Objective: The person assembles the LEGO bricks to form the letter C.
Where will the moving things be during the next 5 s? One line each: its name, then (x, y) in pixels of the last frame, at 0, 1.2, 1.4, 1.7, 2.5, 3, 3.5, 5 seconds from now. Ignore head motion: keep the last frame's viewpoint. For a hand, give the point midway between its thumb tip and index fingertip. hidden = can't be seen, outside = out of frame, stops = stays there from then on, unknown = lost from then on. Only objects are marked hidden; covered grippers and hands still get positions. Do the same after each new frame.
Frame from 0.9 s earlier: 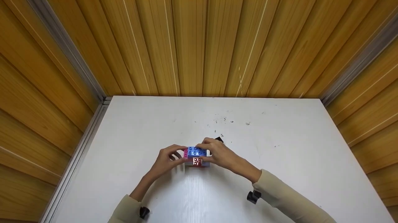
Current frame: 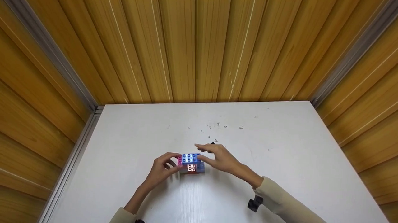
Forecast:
small black LEGO brick: (213, 144) (212, 150) (214, 152) (217, 157) (216, 158) (206, 162) (204, 160) (206, 159)
left hand: (186, 163) (186, 164) (186, 164) (185, 164) (192, 161) (194, 162) stops
right hand: (200, 154) (214, 152) (215, 155) (218, 159) (217, 162) (208, 166) (204, 164) (207, 161)

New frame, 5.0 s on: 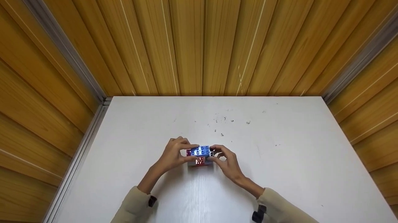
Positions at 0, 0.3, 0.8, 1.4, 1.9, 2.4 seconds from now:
left hand: (201, 154) (201, 155) (201, 155) (199, 155) (202, 163) (201, 164)
right hand: (213, 155) (213, 154) (213, 154) (218, 154) (218, 158) (221, 163)

